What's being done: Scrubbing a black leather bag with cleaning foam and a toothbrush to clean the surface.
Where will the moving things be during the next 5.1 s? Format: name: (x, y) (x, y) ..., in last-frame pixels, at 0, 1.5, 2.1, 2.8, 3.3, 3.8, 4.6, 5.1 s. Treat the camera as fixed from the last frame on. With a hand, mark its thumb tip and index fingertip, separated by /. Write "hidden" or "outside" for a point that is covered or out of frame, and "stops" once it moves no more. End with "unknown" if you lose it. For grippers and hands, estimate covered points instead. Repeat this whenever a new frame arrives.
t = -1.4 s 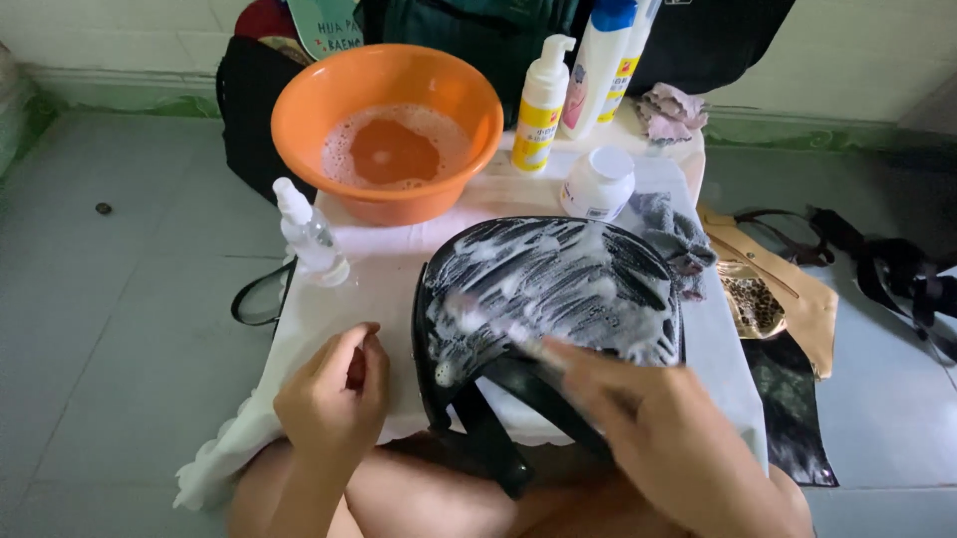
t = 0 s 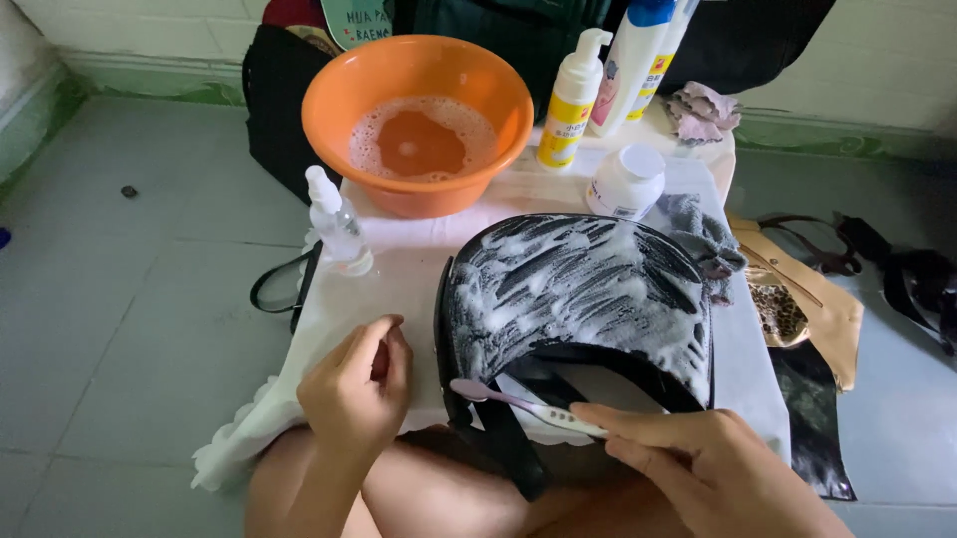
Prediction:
purple and white toothbrush: (547, 414) (607, 393) (691, 420) (729, 416) (714, 396) (726, 349) (700, 301) (640, 305)
right hand: (622, 451)/(587, 419) (660, 468)/(640, 438) (757, 512)/(737, 468) (781, 503)/(777, 459) (761, 463)/(760, 432) (762, 423)/(753, 399) (737, 368)/(719, 341) (704, 351)/(675, 317)

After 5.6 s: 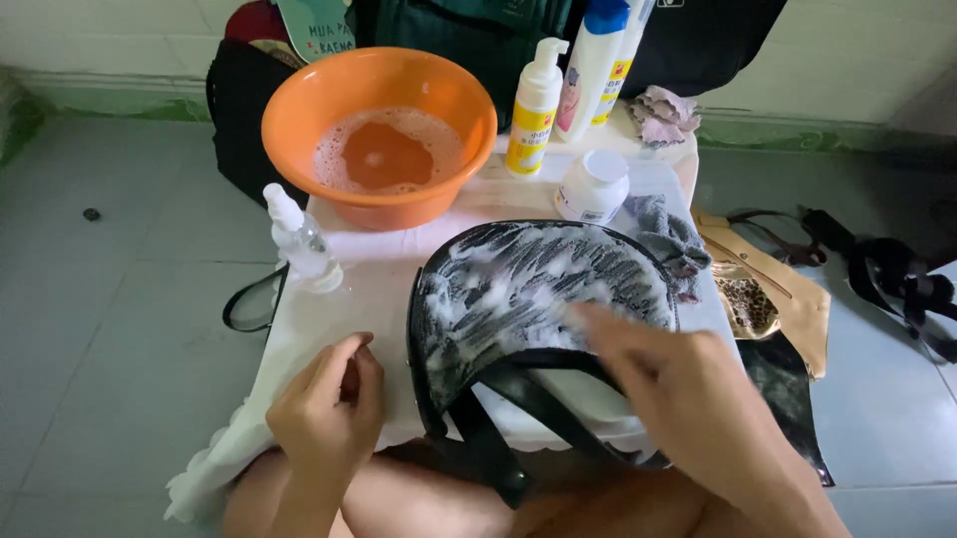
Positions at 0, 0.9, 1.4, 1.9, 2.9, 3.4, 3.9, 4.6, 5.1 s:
purple and white toothbrush: (550, 306) (516, 357) (562, 368) (621, 384) (711, 420) (703, 376) (673, 341) (631, 320) (629, 285)
right hand: (608, 356)/(587, 333) (579, 414)/(557, 375) (600, 450)/(576, 442) (660, 461)/(646, 422) (766, 499)/(756, 459) (746, 446)/(738, 410) (732, 405)/(713, 373) (694, 369)/(667, 340) (674, 343)/(650, 314)

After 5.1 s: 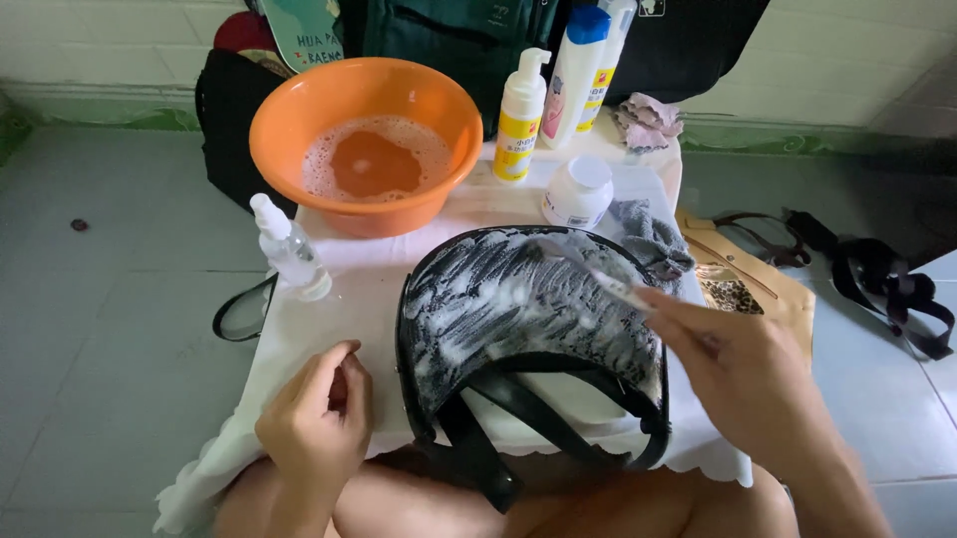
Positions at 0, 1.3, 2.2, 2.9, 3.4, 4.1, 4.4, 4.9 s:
purple and white toothbrush: (615, 285) (528, 324) (534, 404) (596, 400) (648, 372) (684, 370) (650, 410) (611, 386)
right hand: (659, 342)/(636, 313) (575, 372)/(550, 349) (605, 478)/(572, 443) (652, 470)/(623, 421) (692, 477)/(665, 430) (750, 460)/(710, 420) (762, 483)/(723, 456) (684, 465)/(633, 405)

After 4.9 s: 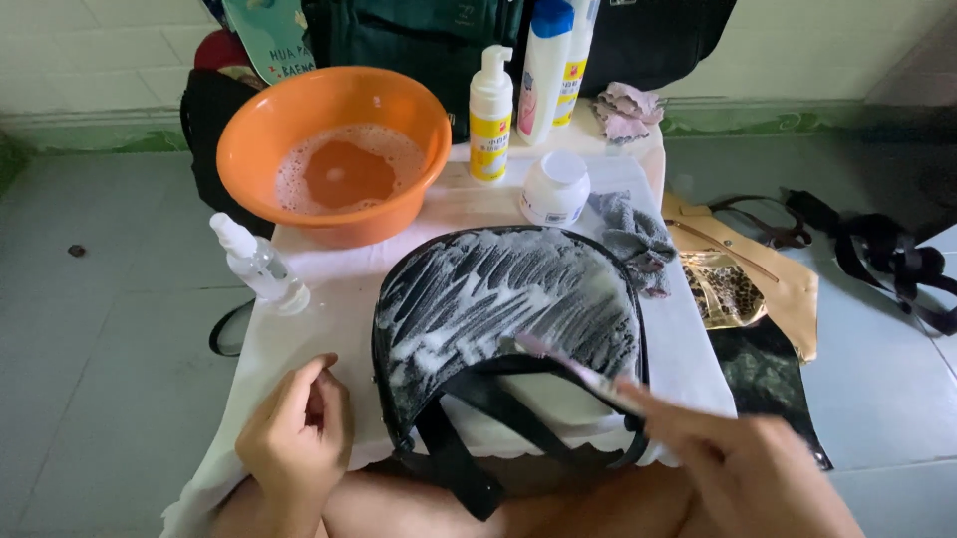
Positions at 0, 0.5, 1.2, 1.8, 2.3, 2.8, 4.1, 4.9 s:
purple and white toothbrush: (595, 381) (530, 364) (333, 411) (303, 410) (318, 358) (353, 387) (375, 364) (362, 314)
left hand: (322, 383)/(329, 364) (398, 487)/(414, 463) (303, 479)/(308, 433) (271, 455)/(298, 413) (280, 397)/(305, 362) (299, 402)/(327, 364) (320, 370)/(351, 341) (330, 356)/(373, 334)
right hand: (671, 458)/(618, 400) (569, 438)/(551, 424) (710, 340)/(709, 306) (641, 305)/(634, 278) (641, 311)/(631, 277) (636, 317)/(622, 278) (635, 319)/(618, 287) (635, 321)/(620, 290)

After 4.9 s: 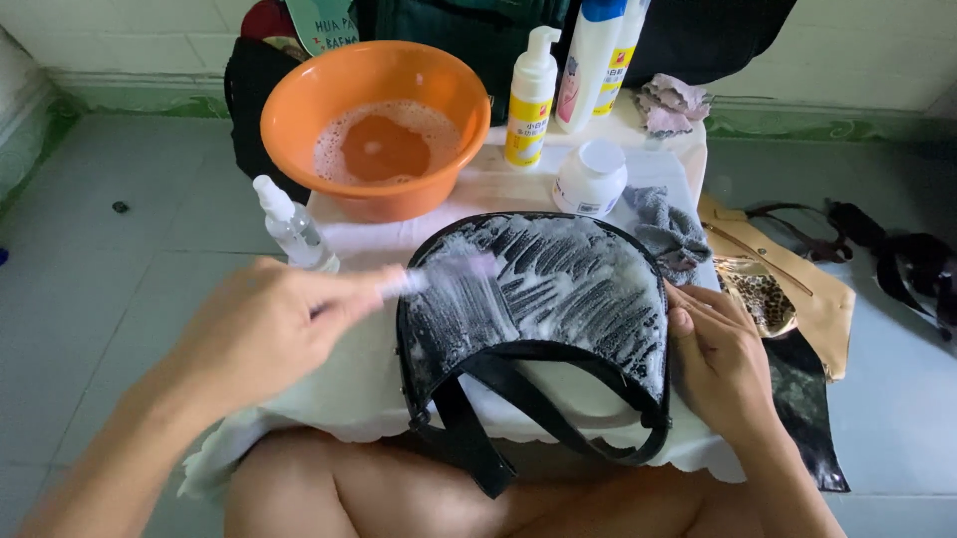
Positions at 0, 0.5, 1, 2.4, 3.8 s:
purple and white toothbrush: (401, 284) (401, 266) (430, 288) (482, 286) (532, 269)
left hand: (368, 322)/(409, 304) (374, 305)/(408, 283) (393, 303)/(422, 283) (446, 292)/(480, 277) (495, 284)/(522, 269)

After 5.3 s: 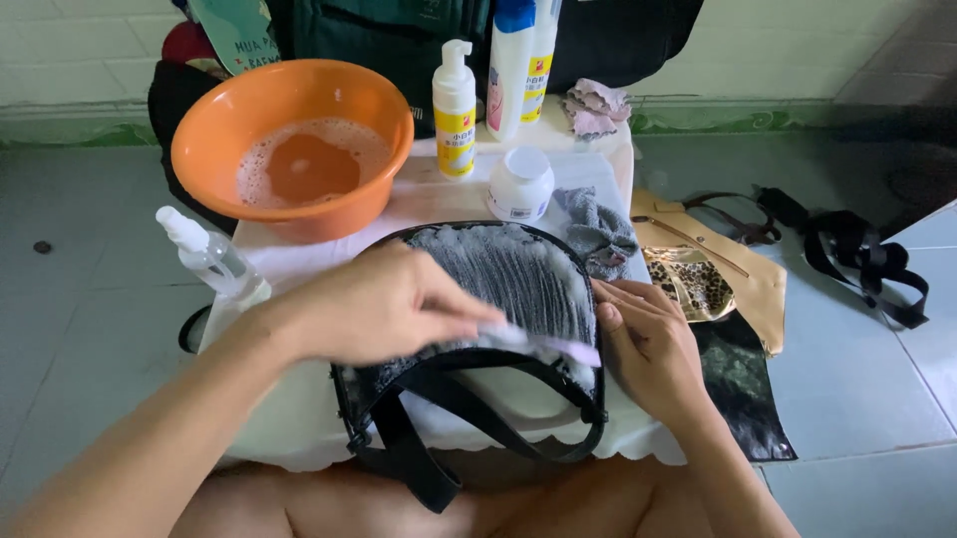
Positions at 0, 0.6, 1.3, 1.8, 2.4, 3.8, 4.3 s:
purple and white toothbrush: (505, 333) (483, 288) (451, 292) (432, 317) (383, 264) (303, 292) (280, 304)
left hand: (458, 323)/(489, 315) (443, 281)/(464, 270) (410, 297)/(437, 285) (393, 305)/(420, 293) (358, 311)/(379, 308) (275, 343)/(312, 330) (239, 350)/(276, 328)

